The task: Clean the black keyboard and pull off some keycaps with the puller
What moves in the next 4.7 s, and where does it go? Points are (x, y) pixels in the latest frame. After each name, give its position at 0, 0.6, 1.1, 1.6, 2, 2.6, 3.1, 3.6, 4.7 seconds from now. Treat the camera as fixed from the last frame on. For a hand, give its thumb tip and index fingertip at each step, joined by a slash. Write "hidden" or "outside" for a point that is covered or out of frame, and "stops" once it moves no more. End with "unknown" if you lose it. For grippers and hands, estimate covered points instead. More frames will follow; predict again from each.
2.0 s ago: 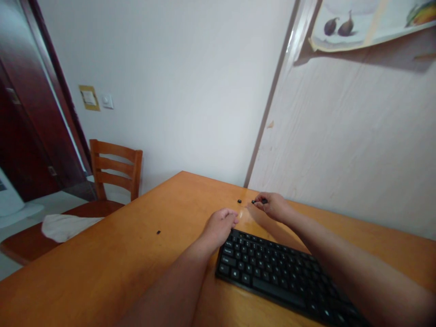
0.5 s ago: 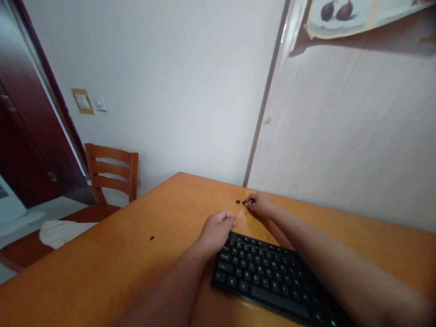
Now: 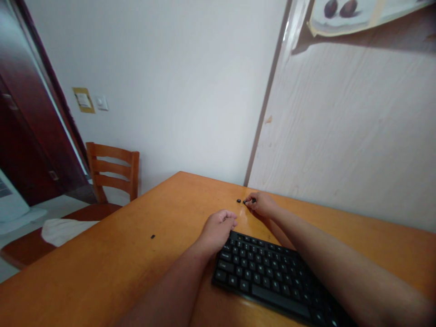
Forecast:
wire keycap puller with black handle: (253, 200) (253, 200) (267, 191) (285, 198) (270, 211) (260, 222) (257, 225) (253, 226) (262, 222)
left hand: (233, 221)/(237, 220) (234, 221)/(237, 220) (233, 222)/(237, 220) (234, 221)/(237, 220) (234, 222)/(238, 220) (235, 223)/(238, 221) (235, 224)/(239, 221) (236, 224)/(239, 221) (241, 232)/(243, 237)
right hand: (247, 204)/(247, 205) (246, 205)/(247, 206) (257, 192)/(255, 195) (268, 201)/(271, 204) (256, 213)/(257, 224) (249, 223)/(254, 234) (247, 227)/(250, 236) (244, 230)/(246, 239) (250, 226)/(256, 234)

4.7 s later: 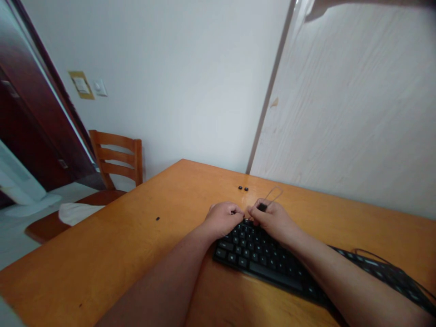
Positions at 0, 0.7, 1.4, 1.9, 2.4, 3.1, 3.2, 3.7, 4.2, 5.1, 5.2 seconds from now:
wire keycap puller with black handle: (262, 207) (255, 210) (260, 208) (265, 202) (263, 204) (260, 211) (264, 205) (264, 189) (259, 188) stops
black keycap: hidden hidden (245, 220) (247, 214) (245, 212) (247, 206) (250, 203) (255, 191) (251, 190) stops
left hand: (241, 216)/(243, 221) (240, 215)/(243, 219) (240, 215)/(242, 219) (241, 216)/(244, 218) (244, 213)/(243, 216) (243, 207)/(244, 211) (243, 207)/(243, 210) (241, 208)/(240, 214) stops
right hand: (249, 210)/(255, 218) (243, 213)/(249, 221) (247, 213)/(251, 219) (251, 205)/(255, 211) (249, 201)/(247, 205) (250, 210)/(248, 208) (254, 205)/(252, 205) (257, 193)/(257, 195) (253, 192)/(252, 193) stops

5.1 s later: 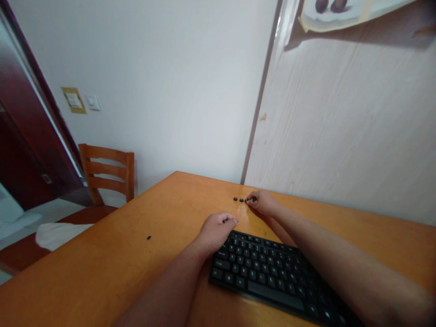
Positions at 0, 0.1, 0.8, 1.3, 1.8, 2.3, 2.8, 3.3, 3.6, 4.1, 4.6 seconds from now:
wire keycap puller with black handle: (255, 199) (255, 199) (255, 199) (262, 195) (308, 195) (330, 195) (289, 196) (264, 216) (261, 222) (259, 225) (256, 225)
right hand: (249, 203)/(248, 203) (249, 203)/(248, 203) (249, 203)/(248, 203) (253, 198)/(253, 200) (291, 191)/(288, 196) (306, 194)/(312, 200) (272, 197)/(271, 200) (250, 219)/(253, 228) (249, 226)/(249, 233) (248, 230)/(248, 237) (246, 233)/(249, 240)

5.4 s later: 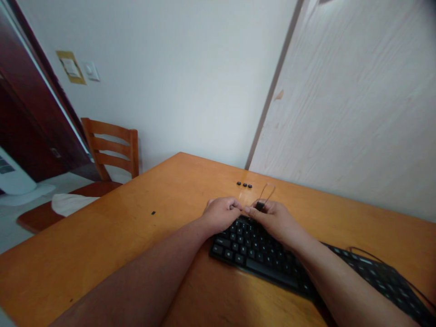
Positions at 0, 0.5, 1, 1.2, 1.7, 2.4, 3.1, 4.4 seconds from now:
wire keycap puller with black handle: (260, 206) (263, 209) (270, 201) (271, 201) (269, 202) (261, 213) (270, 186) (262, 186)
black keycap: hidden (249, 219) (252, 213) (251, 208) (248, 206) (247, 208) (260, 187) (254, 187)
left hand: (238, 211)/(240, 212) (242, 214)/(242, 217) (242, 213)/(243, 216) (243, 211)/(245, 208) (248, 209)/(247, 206) (249, 208)/(244, 202) (239, 199)/(238, 204) (240, 202)/(238, 205)
right hand: (246, 210)/(250, 217) (253, 210)/(258, 219) (258, 204)/(260, 212) (255, 199)/(259, 207) (255, 197)/(251, 199) (252, 210)/(249, 209) (264, 189)/(263, 191) (257, 188)/(255, 188)

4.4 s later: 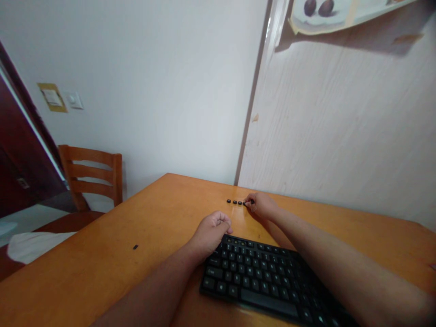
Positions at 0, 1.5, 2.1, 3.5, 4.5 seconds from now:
wire keycap puller with black handle: (252, 202) (272, 197) (264, 225) (256, 227) (262, 229)
left hand: (231, 223)/(230, 226) (231, 223)/(230, 225) (231, 224)/(231, 226) (231, 225)/(231, 226) (237, 232)/(235, 237)
right hand: (248, 205)/(246, 204) (259, 199)/(258, 203) (249, 231)/(253, 238) (244, 233)/(250, 241) (249, 233)/(255, 241)

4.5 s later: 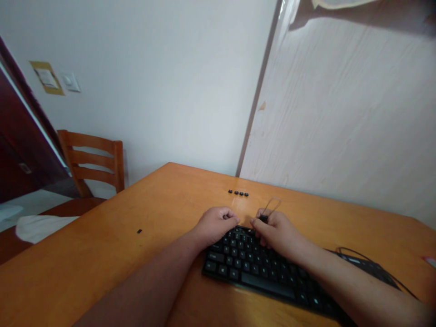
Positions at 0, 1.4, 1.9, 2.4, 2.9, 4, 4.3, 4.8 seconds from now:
wire keycap puller with black handle: (264, 218) (255, 211) (253, 220) (263, 200) (261, 194) (259, 195) (266, 192) (295, 195)
black keycap: (253, 231) (239, 216) (239, 217) (252, 199) (254, 194) stops
right hand: (250, 222)/(256, 230) (241, 209)/(239, 217) (245, 220)/(242, 216) (255, 201)/(254, 202) (256, 197)/(254, 197) (254, 196)/(253, 195) (258, 194)/(256, 194) (280, 198)/(282, 203)

